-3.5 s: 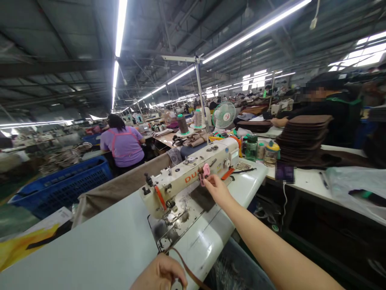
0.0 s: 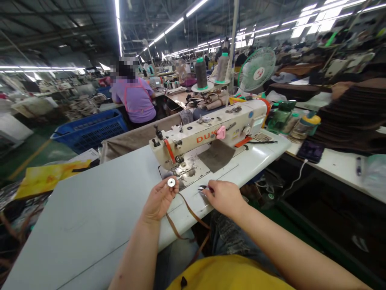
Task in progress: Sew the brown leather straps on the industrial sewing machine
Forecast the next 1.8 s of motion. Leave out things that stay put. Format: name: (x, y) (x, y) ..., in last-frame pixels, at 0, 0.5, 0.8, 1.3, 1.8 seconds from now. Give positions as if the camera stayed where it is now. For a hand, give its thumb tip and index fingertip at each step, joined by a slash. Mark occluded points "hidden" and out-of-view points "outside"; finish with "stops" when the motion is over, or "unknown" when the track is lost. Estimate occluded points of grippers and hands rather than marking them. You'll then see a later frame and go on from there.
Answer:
silver metal bobbin: (171, 183) (169, 184) (171, 192) (170, 196) (160, 196)
pink-handled thread snips: (206, 188) (204, 189) (207, 186) (204, 189) (223, 178)
left hand: (169, 184)/(174, 177) (168, 185)/(172, 178) (171, 191)/(173, 185) (172, 195)/(173, 188) (162, 194)/(166, 187)
right hand: (205, 189)/(210, 191) (204, 190)/(209, 190) (206, 187)/(212, 188) (202, 191)/(209, 191) (224, 177)/(227, 179)

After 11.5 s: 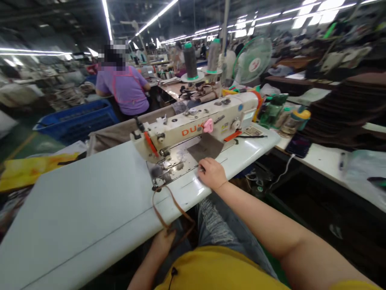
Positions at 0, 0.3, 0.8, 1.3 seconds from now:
left hand: (177, 229)/(179, 221) (176, 244)/(183, 229) (163, 198)/(155, 181) (151, 172)/(154, 171)

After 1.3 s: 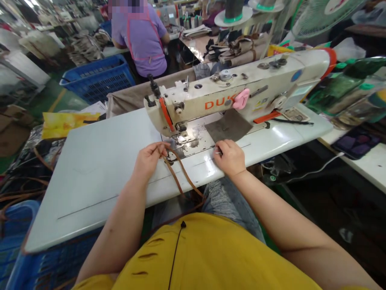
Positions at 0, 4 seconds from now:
brown leather strap: (190, 182) (173, 185)
left hand: (165, 144)/(169, 144) (151, 160)/(152, 156)
right hand: (217, 148)/(216, 148) (212, 157)/(212, 156)

